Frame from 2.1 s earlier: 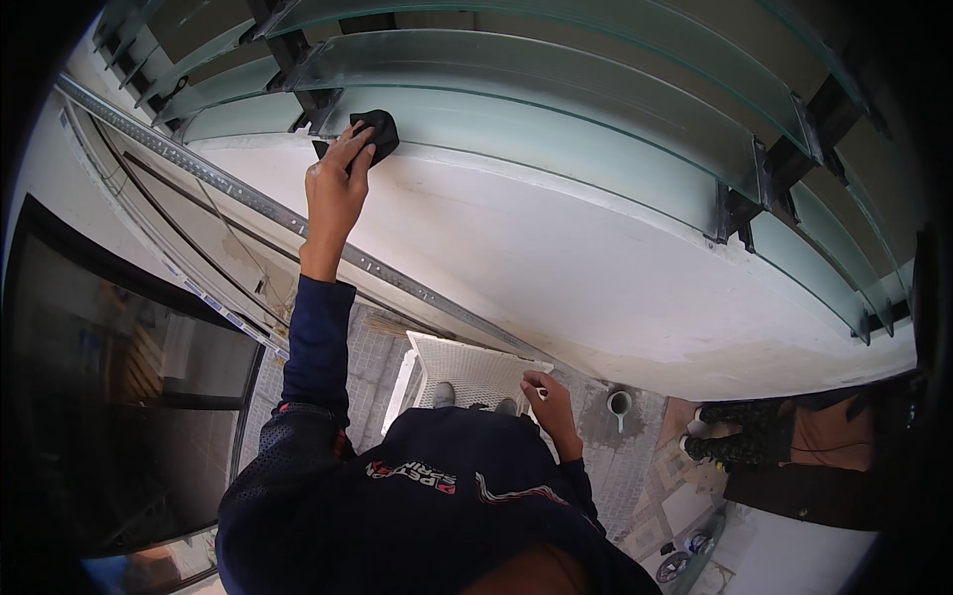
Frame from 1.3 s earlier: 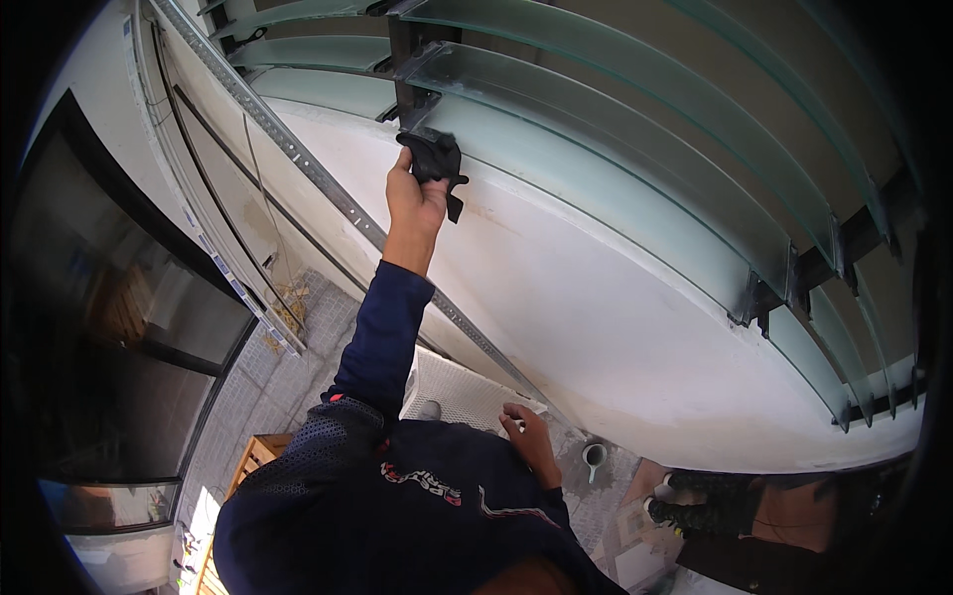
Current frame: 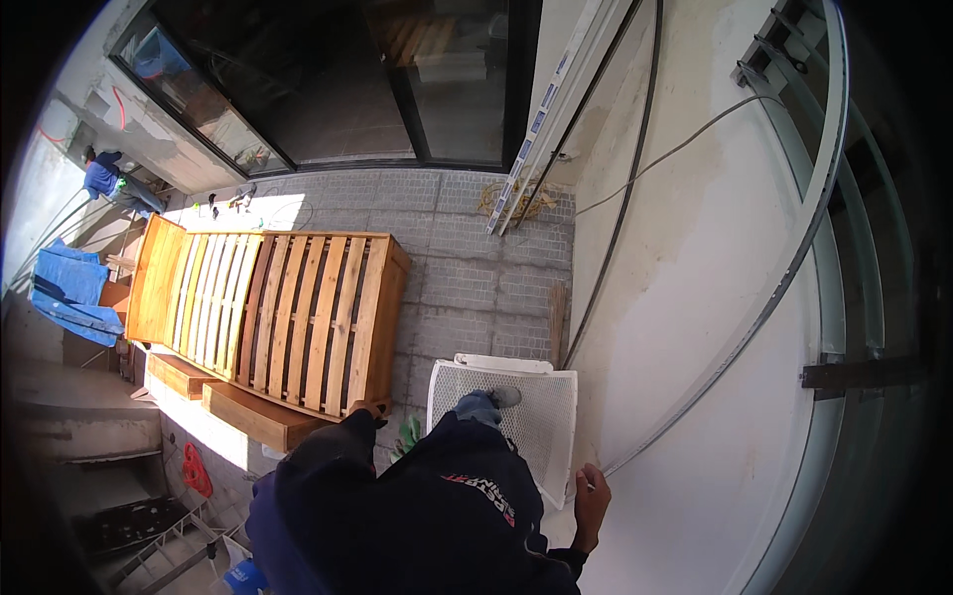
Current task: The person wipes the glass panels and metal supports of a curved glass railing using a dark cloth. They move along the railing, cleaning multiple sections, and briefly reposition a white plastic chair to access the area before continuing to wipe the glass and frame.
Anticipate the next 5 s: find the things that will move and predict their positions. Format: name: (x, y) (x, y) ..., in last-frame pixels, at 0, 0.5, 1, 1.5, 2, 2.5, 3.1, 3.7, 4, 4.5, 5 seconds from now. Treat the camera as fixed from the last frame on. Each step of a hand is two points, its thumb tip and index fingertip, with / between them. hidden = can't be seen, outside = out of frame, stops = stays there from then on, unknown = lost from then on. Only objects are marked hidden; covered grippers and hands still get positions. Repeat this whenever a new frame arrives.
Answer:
black cloth: (381, 408) (430, 344) (375, 436) (367, 442) (362, 443) (350, 418) (337, 424) (393, 293) (360, 334) (351, 333) (355, 309)
left hand: (385, 414)/(372, 411) (434, 343)/(427, 333) (381, 437)/(373, 429) (371, 441)/(363, 435) (365, 445)/(357, 436) (351, 418)/(346, 412) (338, 422)/(331, 413) (395, 293)/(398, 282) (361, 334)/(359, 329) (353, 333)/(354, 329) (358, 304)/(358, 302)
right hand: (581, 474)/(588, 467) (581, 455)/(587, 447) (568, 477)/(575, 469) (547, 481)/(553, 472) (539, 463)/(546, 456) (510, 446)/(520, 437) (517, 470)/(521, 468) (525, 434)/(530, 430) (476, 412)/(482, 410) (445, 379)/(452, 378) (433, 389)/(440, 389)

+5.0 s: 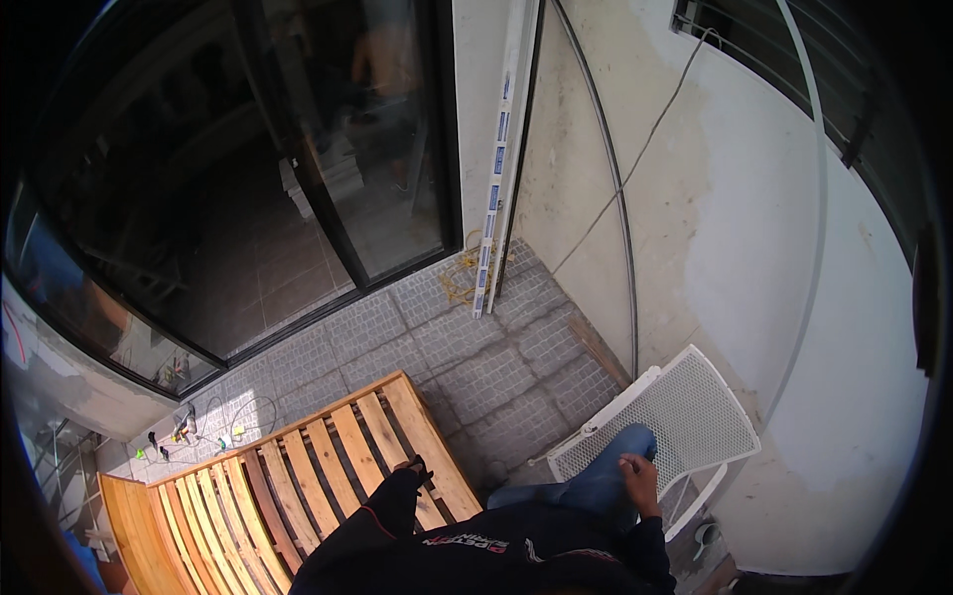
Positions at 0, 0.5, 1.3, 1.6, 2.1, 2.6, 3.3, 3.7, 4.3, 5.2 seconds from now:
black cloth: (421, 475) (438, 487) (427, 491) (405, 515) (453, 453) (483, 505) (479, 561) (456, 558) (448, 551) (516, 429)
left hand: (422, 466)/(417, 465) (440, 482)/(437, 481) (430, 483)/(428, 483) (412, 513)/(408, 512) (457, 448)/(450, 443) (489, 504)/(483, 501) (484, 558)/(482, 562) (459, 554)/(457, 552) (450, 546)/(445, 546) (517, 428)/(510, 400)
right hand: (623, 463)/(624, 458) (620, 462)/(621, 457) (615, 484)/(615, 482) (591, 505)/(591, 504) (611, 558)/(608, 560) (636, 526)/(633, 528) (622, 492)/(622, 495) (625, 498)/(628, 495) (629, 508)/(627, 511) (651, 552)/(653, 554)

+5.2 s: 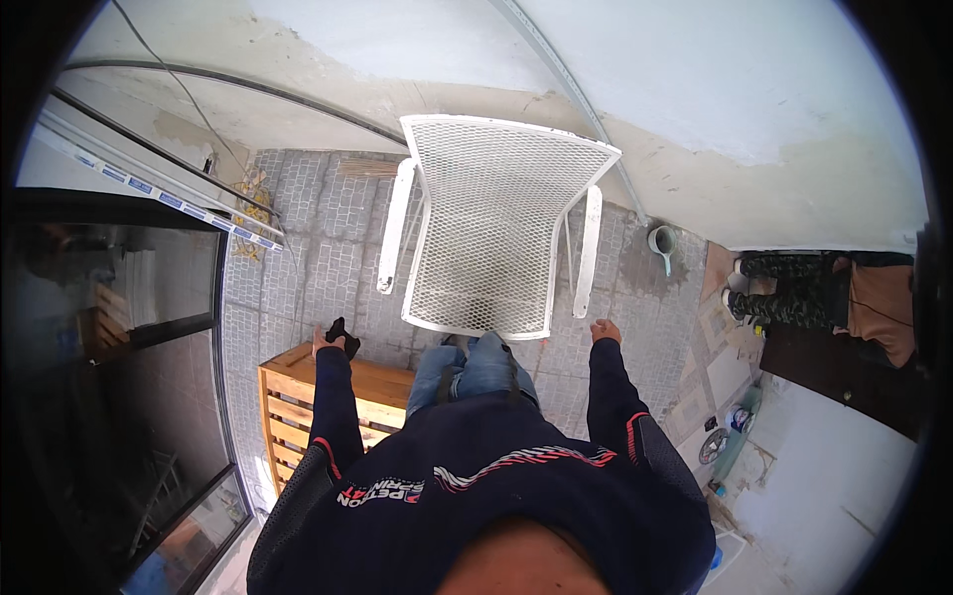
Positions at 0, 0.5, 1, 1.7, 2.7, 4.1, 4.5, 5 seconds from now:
black cloth: (343, 338) (375, 259) (407, 234) (314, 299) (262, 202) (308, 298) (386, 263) (364, 278)
white mesh armchair: (491, 223) (491, 223) (486, 213) (414, 226) (340, 177) (340, 183) (339, 177) (326, 182)
left hand: (341, 338)/(316, 322) (361, 251)/(368, 252) (404, 225)/(403, 230) (303, 297)/(308, 294) (255, 196)/(258, 201) (287, 287)/(306, 282) (380, 257)/(386, 260) (357, 264)/(363, 269)
right hand: (589, 325)/(596, 322) (608, 290)/(631, 285) (598, 260)/(602, 265) (554, 244)/(561, 245) (426, 207)/(438, 214) (395, 221)/(398, 232) (387, 219)/(396, 232) (370, 226)/(377, 226)

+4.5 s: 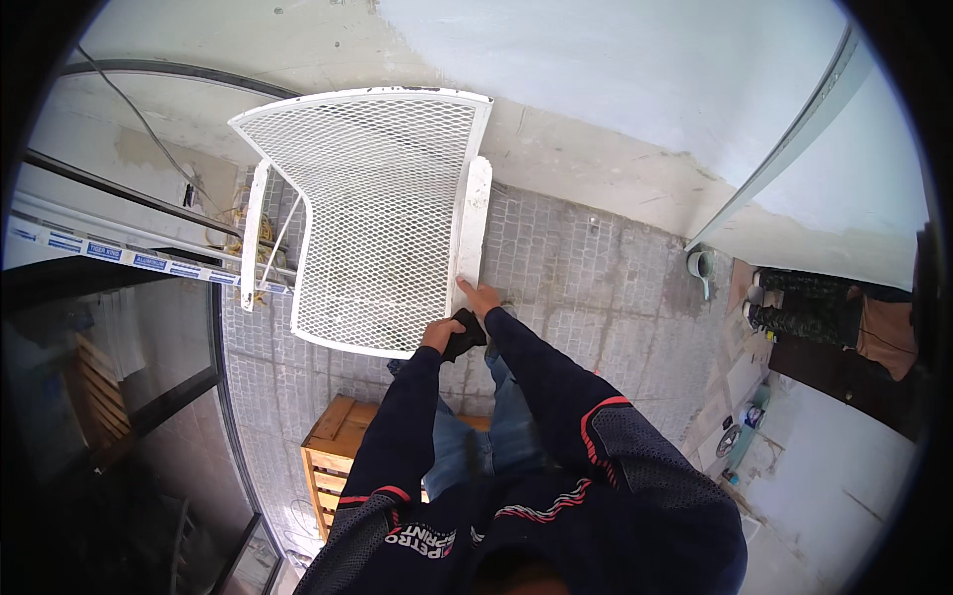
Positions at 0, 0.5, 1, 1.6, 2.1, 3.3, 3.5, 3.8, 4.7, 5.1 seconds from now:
black cloth: (465, 333) (432, 348) (454, 351) (365, 449) (304, 433) (184, 323) (82, 274) hidden hidden hidden
white mesh armchair: (380, 216) (360, 221) (388, 230) (390, 210) stops
left hand: (458, 327)/(461, 327) (422, 332)/(428, 336) (446, 343)/(445, 343) (358, 441)/(350, 445) (298, 423)/(296, 415) (170, 296)/(179, 273) (68, 241)/(78, 210) unknown
right hand: (459, 277)/(462, 286) (439, 287)/(447, 285) (481, 296)/(488, 288) (560, 345)/(560, 344) (470, 326)/(476, 319) (426, 127)/(438, 126) (285, 209)/(306, 200) (168, 48)/(194, 39) outside/(273, 10) (315, 76)/(336, 82)

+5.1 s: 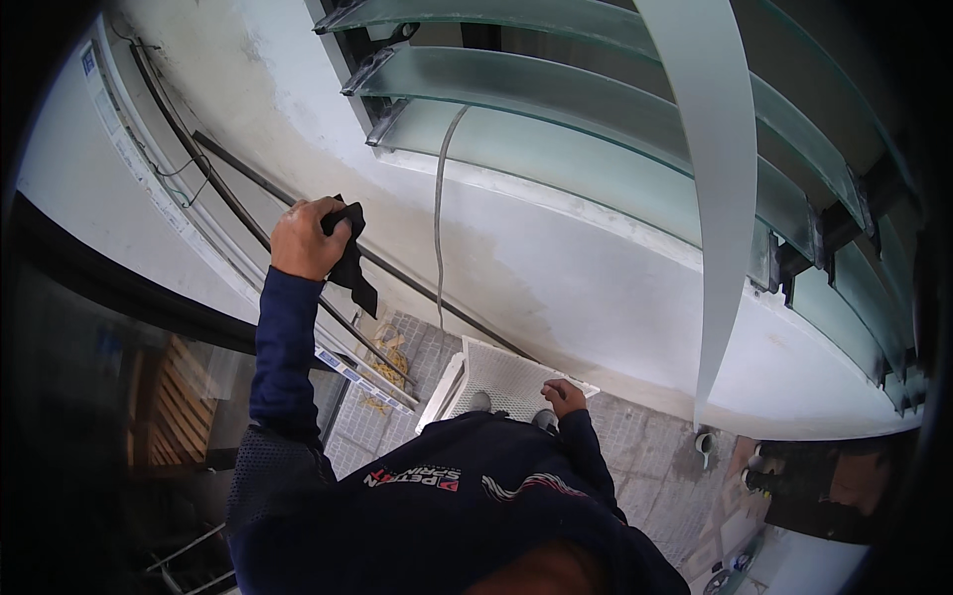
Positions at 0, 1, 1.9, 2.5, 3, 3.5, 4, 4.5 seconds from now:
black cloth: (347, 250) (311, 131) (385, 288) (415, 118) (425, 118) (486, 131) (600, 161) (672, 183)
left hand: (343, 222)/(338, 204) (299, 148)/(315, 107) (356, 258)/(360, 245) (437, 130)/(430, 116) (448, 119)/(443, 108) (509, 171)/(491, 130) (597, 185)/(593, 152) (672, 210)/(668, 180)
right hand: (542, 387)/(544, 384) (556, 393)/(559, 387) (539, 392)/(540, 386) (532, 398)/(535, 391) (535, 404)/(539, 397) (545, 405)/(548, 398) (555, 410)/(558, 402) (581, 412)/(584, 407)

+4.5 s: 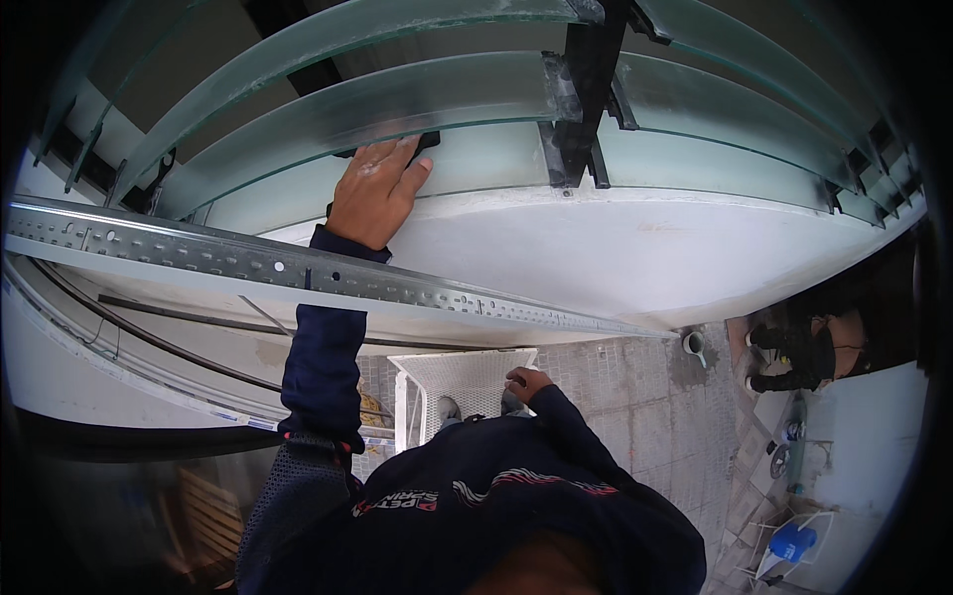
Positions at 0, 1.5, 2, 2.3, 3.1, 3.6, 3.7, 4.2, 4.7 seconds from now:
black cloth: (410, 143) (524, 149) (508, 145) (506, 133) (273, 195) (482, 159) (412, 164) (248, 272) (385, 358)
left hand: (416, 169)/(411, 141) (507, 163)/(517, 139) (497, 145)/(502, 124) (500, 140)/(503, 117) (285, 184)/(277, 172) (490, 208)/(502, 187) (423, 209)/(434, 190) (248, 286)/(244, 271) (380, 363)/(382, 355)
right hand: (504, 385)/(509, 378) (505, 383)/(510, 376) (499, 377)/(504, 371) (499, 375)/(503, 369) (502, 387)/(506, 379) (505, 384)/(508, 376) (507, 383)/(511, 375) (494, 381)/(495, 373) (412, 372)/(412, 331)

